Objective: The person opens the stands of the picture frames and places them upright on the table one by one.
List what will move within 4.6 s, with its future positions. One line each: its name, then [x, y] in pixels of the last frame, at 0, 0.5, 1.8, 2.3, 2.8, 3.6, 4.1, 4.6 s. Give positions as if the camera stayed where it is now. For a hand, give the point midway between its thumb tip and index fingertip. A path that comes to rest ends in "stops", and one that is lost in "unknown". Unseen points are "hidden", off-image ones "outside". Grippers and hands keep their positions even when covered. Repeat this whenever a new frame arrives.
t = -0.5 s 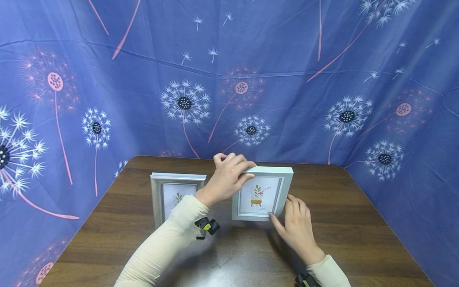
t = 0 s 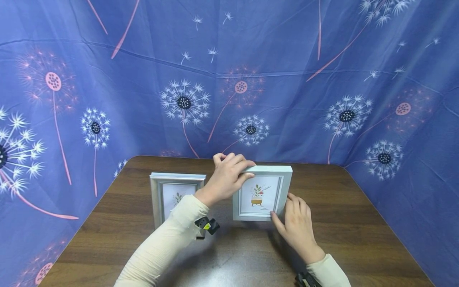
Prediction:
light blue picture frame: [260, 195] [259, 195] [258, 202] [258, 205] [257, 206] stops
left hand: [259, 172] [259, 170] [259, 176] [260, 179] [260, 182] stops
right hand: [285, 210] [285, 211] [282, 219] [282, 221] [282, 222] stops

